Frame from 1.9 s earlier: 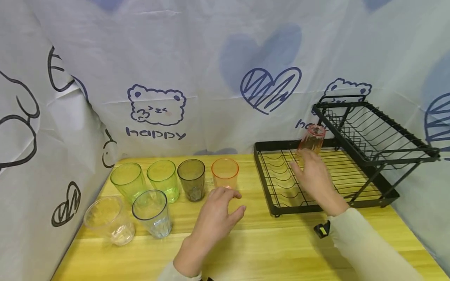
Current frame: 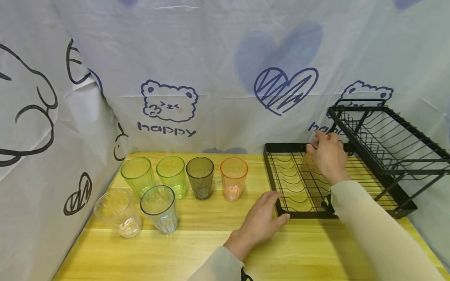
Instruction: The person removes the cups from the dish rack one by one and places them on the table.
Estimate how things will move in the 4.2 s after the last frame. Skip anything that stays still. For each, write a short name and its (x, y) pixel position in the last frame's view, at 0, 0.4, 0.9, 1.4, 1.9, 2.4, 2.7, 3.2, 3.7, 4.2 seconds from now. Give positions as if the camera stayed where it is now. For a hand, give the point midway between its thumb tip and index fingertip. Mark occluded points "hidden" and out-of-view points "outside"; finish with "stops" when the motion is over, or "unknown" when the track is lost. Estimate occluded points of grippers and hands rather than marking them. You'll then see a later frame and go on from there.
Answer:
translucent orange-pink cup: (314, 154) (307, 157) (298, 168) (288, 181) (279, 189) (269, 197) (259, 202) (243, 205) (209, 209) (205, 210)
left hand: (282, 200) (276, 193) (270, 188) (266, 187) (262, 187) (253, 191) (248, 196) (239, 193) (211, 195) (208, 194)
right hand: (306, 139) (304, 138) (299, 149) (292, 161) (288, 165) (285, 175) (275, 185) (258, 200) (280, 198) (277, 204)

